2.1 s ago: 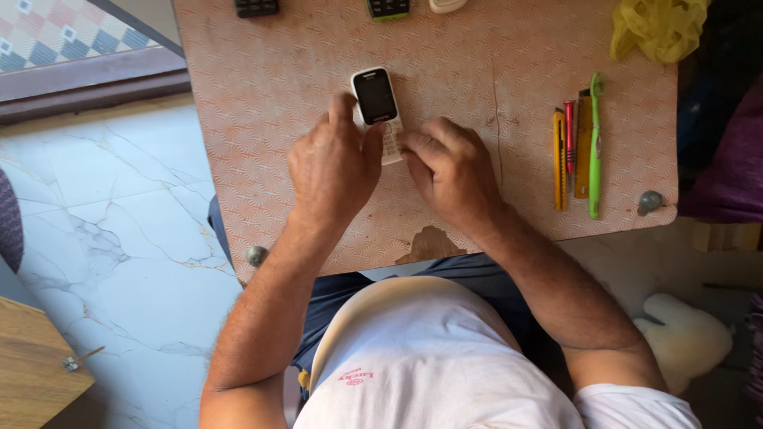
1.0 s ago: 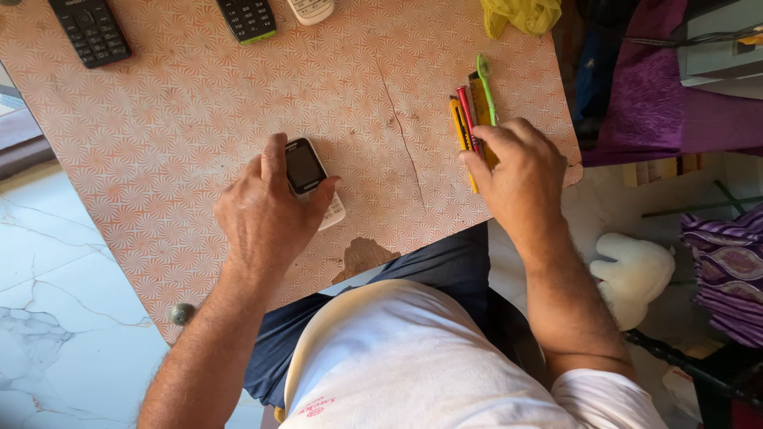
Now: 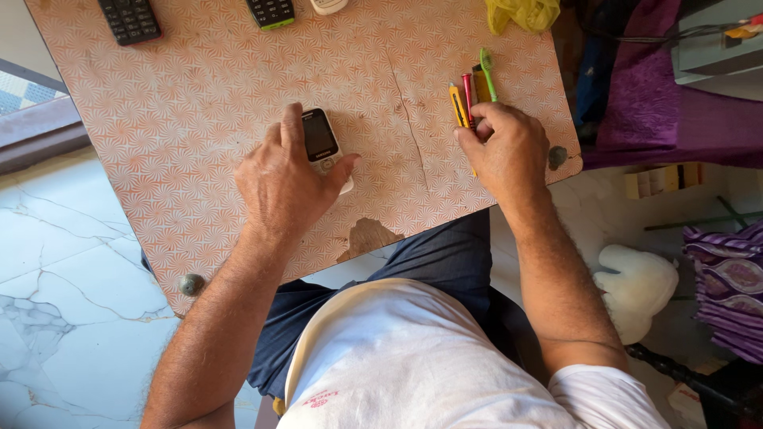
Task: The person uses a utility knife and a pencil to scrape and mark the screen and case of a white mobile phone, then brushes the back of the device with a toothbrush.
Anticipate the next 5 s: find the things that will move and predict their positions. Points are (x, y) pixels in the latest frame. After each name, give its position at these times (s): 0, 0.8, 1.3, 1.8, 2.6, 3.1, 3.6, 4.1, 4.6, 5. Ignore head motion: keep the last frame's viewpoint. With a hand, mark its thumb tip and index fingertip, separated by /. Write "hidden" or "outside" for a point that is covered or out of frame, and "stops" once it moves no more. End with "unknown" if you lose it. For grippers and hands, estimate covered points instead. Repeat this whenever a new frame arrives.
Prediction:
white keypad mobile phone: (325, 151) (332, 152) (328, 152) (327, 150) (329, 152) (327, 151) (335, 147) (339, 147) (348, 146) (326, 139)
yellow utility knife: (463, 126) (452, 101) stops
red precision screwdriver: (471, 107) (472, 109) (473, 111) (436, 123) (387, 106) stops
green toothbrush: (490, 79) (490, 79) (490, 79) (490, 79) (469, 112) (462, 116) stops
left hand: (353, 163)/(290, 103) (361, 165)/(295, 103) (349, 163)/(294, 104) (349, 161)/(300, 107) (350, 161)/(301, 108) (344, 164)/(296, 102) (319, 165)/(295, 102) (334, 164)/(308, 109) (345, 164)/(331, 134) (310, 131)/(314, 124)
right hand: (459, 132)/(471, 115) (449, 104)/(461, 95) (481, 105)/(489, 94) (435, 136)/(445, 114) (467, 107)/(472, 91) (389, 140)/(387, 130) (345, 158)/(341, 99) (340, 137)/(346, 99) (344, 105)/(342, 106) (352, 135)/(332, 104)

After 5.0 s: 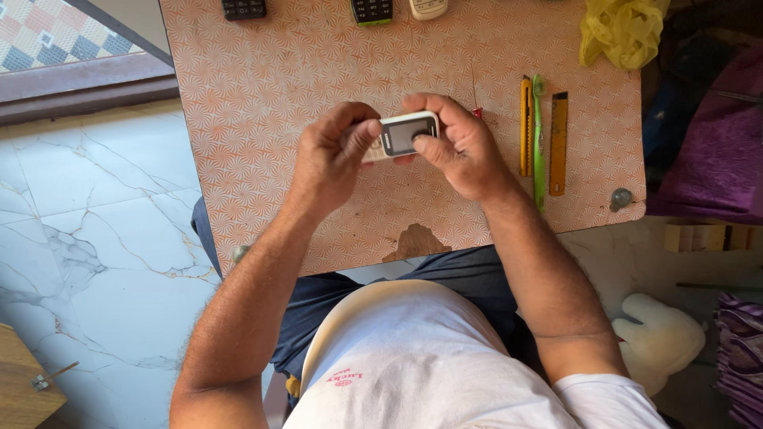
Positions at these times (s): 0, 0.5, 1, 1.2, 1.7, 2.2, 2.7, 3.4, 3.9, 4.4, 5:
white keypad mobile phone: (391, 138) (393, 130) (386, 130) (386, 122) (391, 132) (394, 142) (396, 148) (392, 149) (391, 151) (395, 149) (390, 141)
left hand: (379, 128)/(380, 122) (383, 150)/(372, 113) (355, 116)/(359, 91) (351, 108)/(359, 89) (369, 136)/(378, 92) (382, 158)/(388, 108) (377, 148)/(390, 122) (377, 158)/(382, 126) (370, 154)/(378, 129) (359, 163)/(372, 131) (378, 152)/(381, 124)
right hand: (419, 140)/(405, 106) (402, 142)/(422, 126) (410, 150)/(398, 114) (403, 149)/(399, 117) (400, 163)/(396, 130) (402, 175)/(404, 141) (402, 176)/(399, 136) (394, 178)/(397, 144) (393, 178)/(398, 150) (390, 175)/(397, 147) (389, 160)/(413, 131)

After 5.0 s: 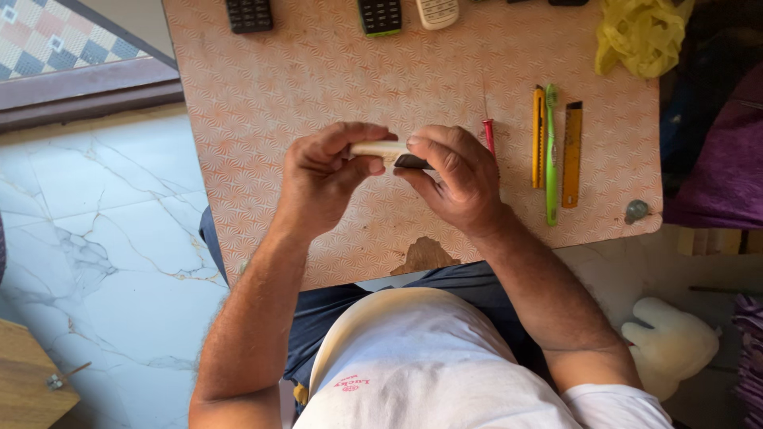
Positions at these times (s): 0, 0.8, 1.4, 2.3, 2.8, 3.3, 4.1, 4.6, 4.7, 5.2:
white keypad mobile phone: (393, 154) (384, 149) (392, 149) (392, 135) (396, 140) (394, 168) (400, 156) stops
left hand: (381, 164)/(384, 137) (361, 157)/(357, 145) (372, 154)/(371, 141) (372, 154)/(364, 100) (382, 169)/(371, 112) (404, 186)/(402, 152) (396, 177)/(394, 142) stops
right hand: (393, 172)/(416, 145) (427, 168)/(439, 151) (417, 160)/(406, 160) (425, 168)/(441, 109) (424, 171)/(446, 118) (427, 163)/(417, 118) (424, 150)/(411, 136) stops

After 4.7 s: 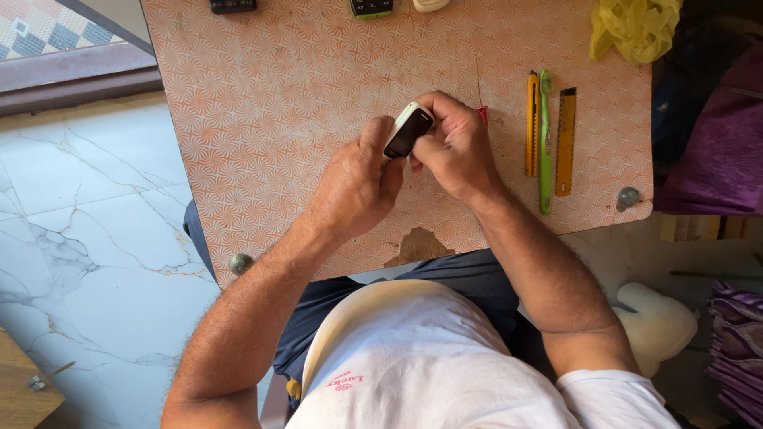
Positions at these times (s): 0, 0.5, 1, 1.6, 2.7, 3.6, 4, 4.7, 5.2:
left hand: (396, 164)/(393, 130) (397, 167)/(395, 131) (406, 162)/(405, 128) (403, 158)/(407, 130) (410, 173)/(415, 133) (394, 173)/(397, 138) (392, 171)/(395, 144) (384, 172)/(400, 136) (393, 162)/(417, 128)
right hand: (419, 143)/(407, 126) (416, 140)/(407, 127) (424, 148)/(409, 102) (435, 161)/(430, 123) (423, 174)/(426, 121) (413, 157)/(412, 132) (413, 158)/(410, 133) (414, 157)/(411, 132) (422, 145)/(413, 120)

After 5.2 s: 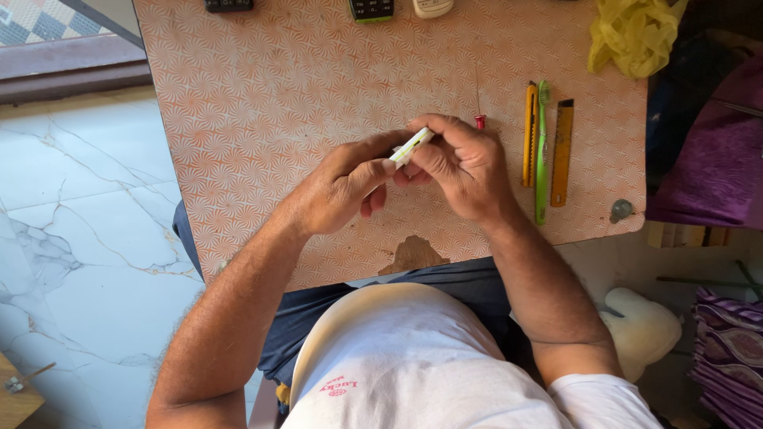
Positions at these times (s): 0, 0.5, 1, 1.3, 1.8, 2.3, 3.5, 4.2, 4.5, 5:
white keypad mobile phone: (401, 156) (391, 156) (397, 148) (393, 148) (385, 153) (382, 149) (394, 195) (383, 201) (371, 190) (373, 189)
yellow utility knife: (529, 133) (529, 133) (517, 132) (519, 146) (463, 197) (457, 192) (499, 198) (480, 180) (475, 190) (463, 196)
left hand: (389, 168)/(413, 132) (393, 187)/(396, 131) (403, 191)/(397, 117) (404, 198)/(400, 118) (377, 176)/(387, 114) (377, 174)/(376, 123) (401, 223)/(415, 164) (387, 223)/(396, 177) (366, 212)/(386, 155) (366, 216)/(372, 165)
right hand: (418, 151)/(410, 124) (508, 138)/(525, 125) (513, 143)/(521, 130) (512, 139)/(522, 126) (460, 198)/(456, 180) (452, 197)/(449, 173) (479, 202)/(482, 189) (462, 194)/(457, 181) (451, 193)/(453, 185) (442, 201)/(448, 190)

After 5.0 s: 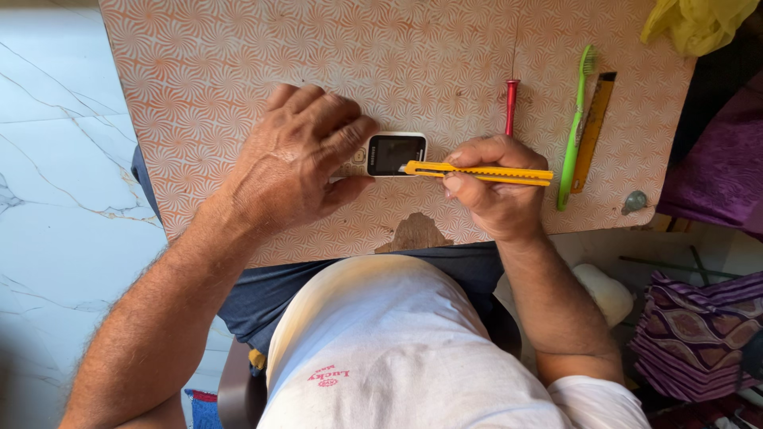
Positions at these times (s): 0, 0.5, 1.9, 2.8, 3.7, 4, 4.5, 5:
yellow utility knife: (478, 173) (484, 172) (481, 162) (478, 159) (478, 157) (475, 161) (477, 166) (471, 194)
left hand: (362, 186)/(378, 125) (374, 188)/(385, 131) (385, 179)/(385, 115) (386, 180)/(385, 116) (386, 183)/(388, 118) (386, 182)/(387, 118) (384, 184)/(387, 121) (375, 192)/(394, 127)
right hand: (452, 176)/(460, 164) (458, 176)/(464, 162) (455, 163)/(460, 154) (454, 163)/(457, 154) (453, 165)/(458, 153) (448, 168)/(454, 162) (450, 174)/(456, 168) (449, 188)/(452, 179)

